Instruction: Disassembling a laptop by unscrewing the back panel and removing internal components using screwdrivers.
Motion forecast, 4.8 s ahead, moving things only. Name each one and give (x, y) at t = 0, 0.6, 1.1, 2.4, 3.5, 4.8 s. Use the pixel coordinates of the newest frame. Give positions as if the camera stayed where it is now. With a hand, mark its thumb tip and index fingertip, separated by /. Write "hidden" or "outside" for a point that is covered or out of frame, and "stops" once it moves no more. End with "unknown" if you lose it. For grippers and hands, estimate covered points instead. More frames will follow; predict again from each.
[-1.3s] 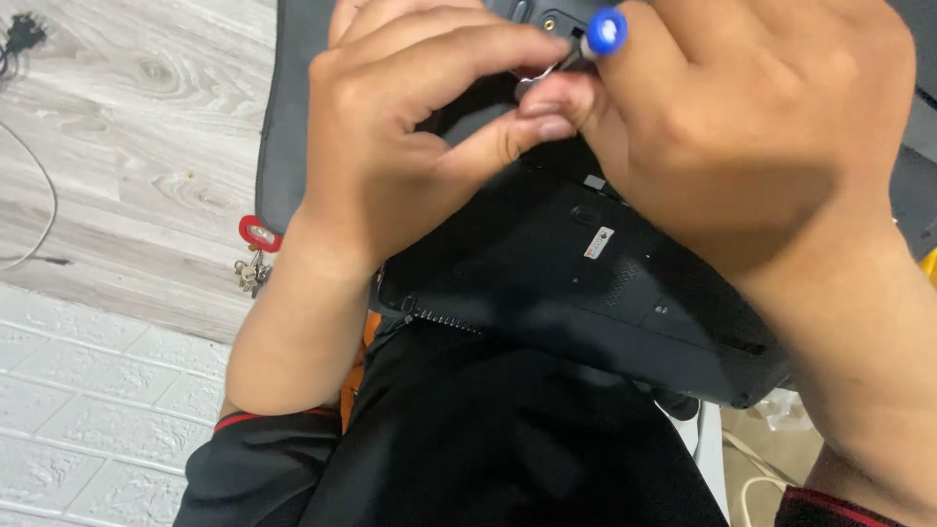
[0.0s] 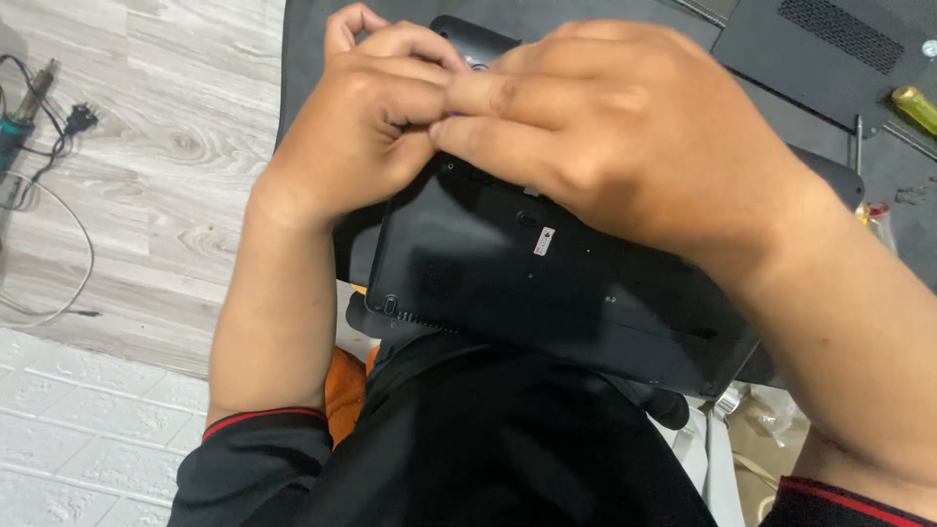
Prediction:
black laptop: (597, 234) (597, 234) (597, 234) (597, 234) (597, 234) (555, 237)
small blue-capped screwdriver: hidden hidden hidden (863, 349) hidden (714, 138)
left hand: (439, 106)/(440, 145) (449, 119)/(493, 144) (458, 121)/(462, 133) (396, 306)/(358, 234) (465, 379)/(487, 364) (475, 306)/(447, 248)
right hand: (473, 126)/(448, 126) (490, 181)/(496, 173) (485, 117)/(477, 132) (813, 313)/(837, 287) (682, 196)/(730, 128) (687, 133)/(694, 164)

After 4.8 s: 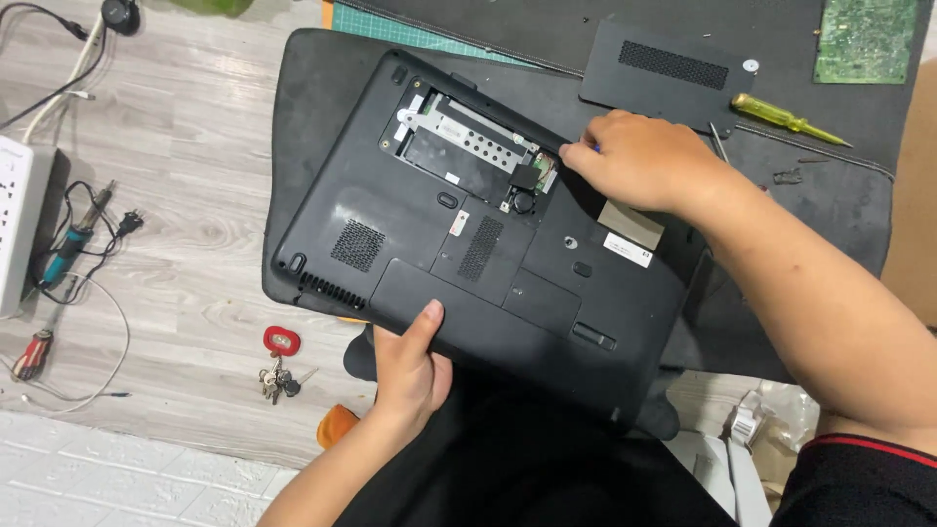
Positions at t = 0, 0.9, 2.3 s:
black laptop: (498, 244) (446, 271) (480, 231)
small blue-capped screwdriver: (596, 146) (563, 377) (522, 394)
left hand: (435, 305)/(411, 264) (420, 186)/(437, 176) (590, 184)/(545, 132)
right hand: (569, 144)/(593, 170) (522, 401)/(573, 397) (508, 417)/(459, 388)

